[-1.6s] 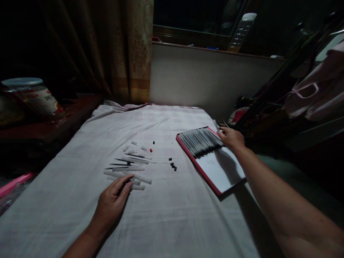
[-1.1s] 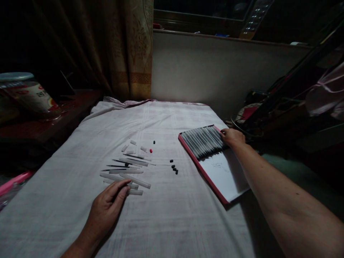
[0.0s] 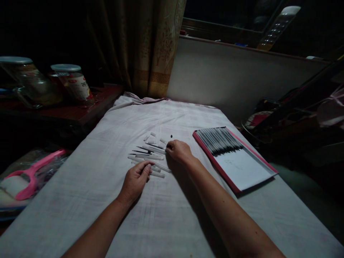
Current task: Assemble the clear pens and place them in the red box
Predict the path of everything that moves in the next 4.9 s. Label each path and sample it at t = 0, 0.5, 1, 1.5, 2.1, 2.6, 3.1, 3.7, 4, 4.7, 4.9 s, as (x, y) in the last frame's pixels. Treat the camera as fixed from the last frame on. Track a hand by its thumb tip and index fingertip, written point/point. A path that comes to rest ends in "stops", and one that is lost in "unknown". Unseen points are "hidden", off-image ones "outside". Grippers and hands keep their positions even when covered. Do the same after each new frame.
clear pen barrel: (155, 149) (155, 149) (156, 152) (154, 152) (167, 165) (165, 165) (166, 165) (169, 167) stops
black ink refill: (157, 147) (158, 146) (186, 155) (188, 155) hidden hidden hidden hidden hidden hidden hidden
black pen end plug: hidden hidden hidden hidden hidden (191, 156) (184, 158) (180, 165) (180, 166) (179, 168) (181, 170)
left hand: (151, 165)/(153, 165) (151, 166)/(153, 165) (155, 152)/(157, 153) (156, 153)/(159, 152) (165, 168)/(168, 163) (161, 169)/(165, 164) (163, 169)/(165, 164) (165, 171)/(168, 167) stops
right hand: (166, 148)/(166, 148) (170, 151)/(168, 150) (199, 156)/(197, 157) (207, 154)/(204, 157) (183, 165)/(178, 161) (194, 154)/(192, 151) (184, 159)/(184, 160) (181, 169)/(179, 166) (181, 169)/(178, 167) (180, 170)/(178, 171) (182, 169)/(181, 178)

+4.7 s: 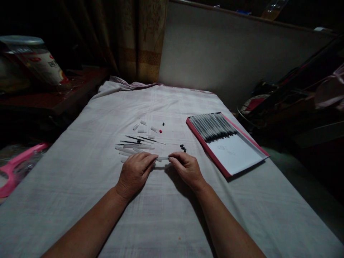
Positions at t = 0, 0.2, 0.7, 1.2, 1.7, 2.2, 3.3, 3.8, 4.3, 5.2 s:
clear pen barrel: (158, 158) (159, 159) (158, 158) (158, 158) (158, 159) (157, 159) (163, 160) (174, 145) (181, 140) (161, 156)
clear pen cap: hidden hidden hidden hidden hidden hidden hidden hidden (152, 128) (144, 149)
left hand: (154, 162)/(158, 157) (155, 163)/(158, 158) (154, 162)/(157, 158) (154, 161)/(157, 158) (154, 161)/(157, 158) (154, 161)/(156, 158) (155, 162)/(158, 157) (151, 135)/(153, 133) (157, 132)/(156, 128) (150, 149)/(148, 145)
right hand: (171, 159)/(168, 160) (172, 157)/(172, 167) (170, 160)/(168, 157) (171, 160)/(169, 160) (171, 161)/(169, 158) (171, 161)/(168, 158) (171, 158)/(168, 162) (182, 150)/(178, 152) (185, 148)/(181, 146) (170, 161)/(164, 161)

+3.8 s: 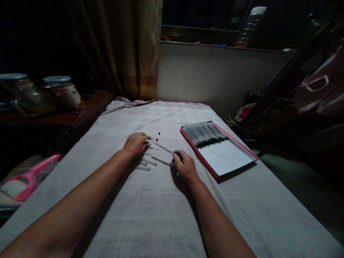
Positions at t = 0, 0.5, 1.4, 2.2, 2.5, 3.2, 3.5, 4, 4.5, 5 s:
clear pen barrel: (164, 148) (170, 144) (154, 158) (153, 157) (199, 127) (219, 129) (216, 126) (217, 130) stops
clear pen cap: hidden (149, 136) (141, 153) (143, 154) (190, 119) (214, 124) hidden hidden hidden hidden
bunch of clear pen caps: (142, 137) (142, 137) (142, 137) (142, 137) (142, 137) (142, 137) (142, 137) (142, 137) (150, 141) (156, 142)
left hand: (149, 143)/(151, 141) (153, 140)/(152, 136) (146, 153)/(144, 150) (146, 153)/(145, 151) (137, 150)/(139, 146) (137, 151)/(139, 146) (137, 150)/(138, 146) (121, 145)/(124, 147) (110, 145)/(113, 142) (106, 143)/(109, 143)
right hand: (174, 154)/(172, 156) (176, 152)/(174, 151) (163, 164)/(159, 165) (161, 163)/(157, 165) (206, 133)/(203, 133) (220, 132)/(221, 132) (214, 126)/(213, 125) (146, 135)/(144, 131) (148, 142)/(146, 143) (150, 155)/(151, 155)

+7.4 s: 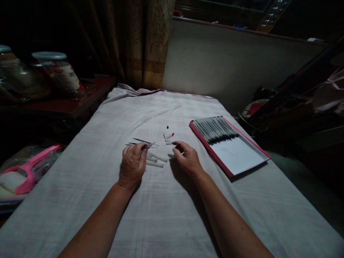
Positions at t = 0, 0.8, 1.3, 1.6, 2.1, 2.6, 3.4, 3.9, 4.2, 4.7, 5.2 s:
clear pen barrel: (142, 148) (152, 152) (152, 152) (152, 152) (153, 152) (154, 154) (156, 155) (156, 155) (155, 155) (157, 156) (163, 154)
black pen end plug: hidden (184, 148) (180, 146) (174, 148) (170, 150) (165, 154) (166, 155) (166, 155) (165, 156) (165, 156) (175, 154)
left hand: (146, 150)/(149, 145) (154, 154)/(157, 149) (154, 155)/(158, 150) (155, 155)/(158, 150) (156, 156)/(158, 151) (156, 156)/(159, 152) (158, 158)/(161, 153) (157, 157)/(161, 153) (158, 158)/(161, 154) (159, 159)/(162, 155) (158, 157)/(159, 152)
right hand: (173, 149)/(169, 144) (186, 147)/(185, 148) (181, 147)/(180, 147) (174, 150)/(174, 149) (172, 152)/(168, 149) (167, 156)/(164, 154) (168, 155)/(166, 158) (167, 157)/(165, 154) (168, 157)/(165, 157) (168, 157)/(165, 159) (177, 153)/(176, 161)

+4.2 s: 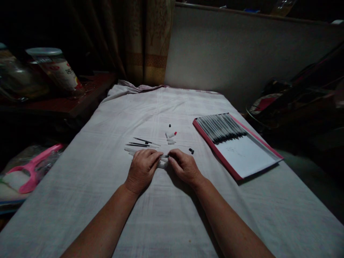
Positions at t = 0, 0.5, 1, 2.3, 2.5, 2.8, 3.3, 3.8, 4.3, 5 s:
clear pen barrel: (157, 156) (158, 156) (166, 154) (189, 145) (190, 145) (181, 153) (181, 155) (179, 155) (175, 157) (175, 160)
black pen end plug: (167, 156) (167, 157) (177, 155) hidden hidden hidden hidden hidden hidden hidden
clear pen cap: hidden hidden hidden (165, 135) (165, 141) (160, 150) (159, 151) (157, 150) (157, 153) (162, 157)
left hand: (160, 159)/(162, 154) (161, 159)/(163, 155) (159, 157)/(160, 152) (167, 134)/(166, 136) (168, 141)/(165, 143) (164, 154)/(161, 149) (161, 154)/(159, 147) (157, 148)/(152, 148) (164, 152)/(158, 151) (168, 158)/(164, 156)
right hand: (170, 158)/(167, 157) (170, 158)/(167, 160) (179, 154)/(179, 162) (199, 148)/(195, 152) (200, 149)/(196, 151) (194, 155)/(189, 155) (193, 156)/(188, 155) (191, 157)/(186, 156) (186, 160)/(182, 158) (184, 163)/(178, 164)

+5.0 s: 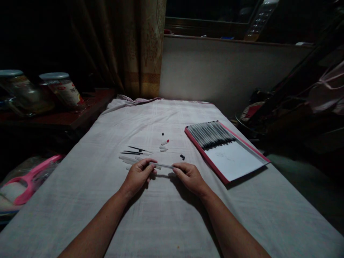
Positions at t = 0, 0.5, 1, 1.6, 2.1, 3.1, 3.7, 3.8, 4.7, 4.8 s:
clear pen barrel: (163, 166) (215, 127) (223, 130) stops
clear pen cap: (153, 164) (207, 120) (218, 125) hidden hidden hidden hidden hidden hidden hidden
clear pen barrel: hidden hidden hidden (149, 165) (149, 165) (123, 163) stops
black ink refill: (141, 150) (141, 150) (141, 150) (141, 150) (141, 150) (139, 152) (149, 166) (150, 165) stops
left hand: (157, 164)/(156, 163) (154, 157)/(153, 154) (154, 159)/(154, 158) (135, 148)/(138, 156) (116, 145)/(121, 150) (124, 164)/(126, 160) (123, 168)/(130, 162) stops
right hand: (173, 169)/(169, 170) (220, 132)/(218, 132) (218, 131)/(219, 131) (187, 136)/(183, 135) (158, 167)/(158, 165) (153, 154)/(152, 154) (169, 164)/(171, 164) (170, 163)/(174, 162) stops

